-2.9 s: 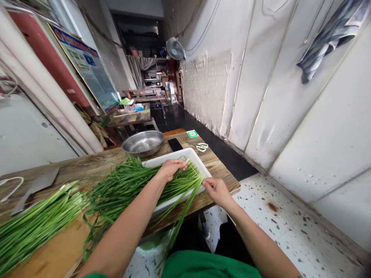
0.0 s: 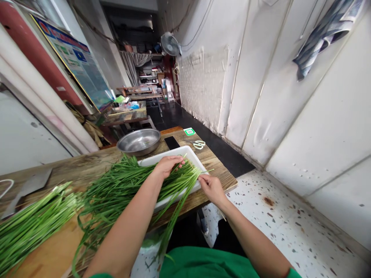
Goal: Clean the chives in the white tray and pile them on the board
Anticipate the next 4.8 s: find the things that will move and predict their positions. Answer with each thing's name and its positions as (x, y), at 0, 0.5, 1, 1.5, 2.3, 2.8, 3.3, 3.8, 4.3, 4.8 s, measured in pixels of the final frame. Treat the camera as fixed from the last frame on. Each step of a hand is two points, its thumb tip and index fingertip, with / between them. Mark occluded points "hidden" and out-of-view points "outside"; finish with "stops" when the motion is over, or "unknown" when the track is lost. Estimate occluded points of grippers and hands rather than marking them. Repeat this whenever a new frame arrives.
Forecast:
left hand: (185, 159)/(184, 161) (185, 159)/(184, 162) (184, 159)/(183, 162) (184, 160)/(183, 163) (169, 158)/(168, 158) (172, 158)/(171, 158) (184, 160)/(185, 161) stops

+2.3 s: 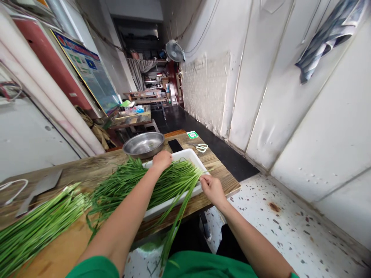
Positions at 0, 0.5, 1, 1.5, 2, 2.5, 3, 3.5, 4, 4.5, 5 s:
left hand: (172, 160)/(172, 160) (175, 160)/(175, 160) (187, 162)/(188, 163) (187, 162)/(188, 162) (186, 162)/(187, 163) (186, 162)/(187, 163) (185, 162)/(187, 162) (186, 162)/(187, 162) (186, 163)/(187, 162) (187, 164)/(188, 163) (181, 165)/(184, 164)

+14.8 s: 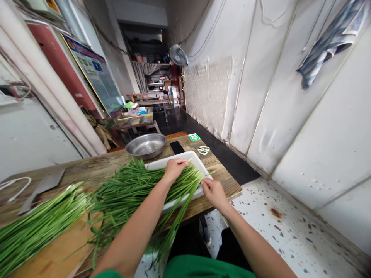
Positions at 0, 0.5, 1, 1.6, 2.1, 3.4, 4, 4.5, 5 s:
left hand: (187, 163)/(189, 163) (187, 163)/(188, 162) (191, 168)/(194, 167) (182, 166)/(182, 167) (183, 164)/(183, 166) (190, 163)/(191, 161) (190, 162)/(190, 165) (190, 162)/(188, 167) (190, 163)/(187, 168)

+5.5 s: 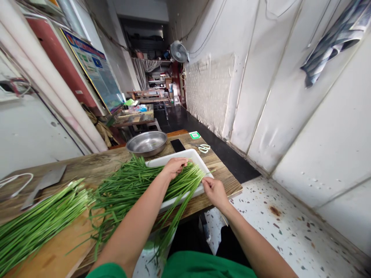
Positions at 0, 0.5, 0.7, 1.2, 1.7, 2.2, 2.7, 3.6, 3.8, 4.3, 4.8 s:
small bunch of green chives: (182, 208) (182, 209) (182, 209) (182, 208) (181, 208) (181, 209) (182, 210) (188, 203) stops
left hand: (190, 161)/(187, 165) (190, 161)/(186, 165) (190, 161)/(187, 165) (189, 160)/(185, 165) (190, 161)/(186, 166) (194, 167)/(192, 172) (180, 164)/(179, 166) (191, 158)/(190, 160) (192, 157)/(193, 156) (194, 156)/(193, 159) (193, 160)/(193, 159)

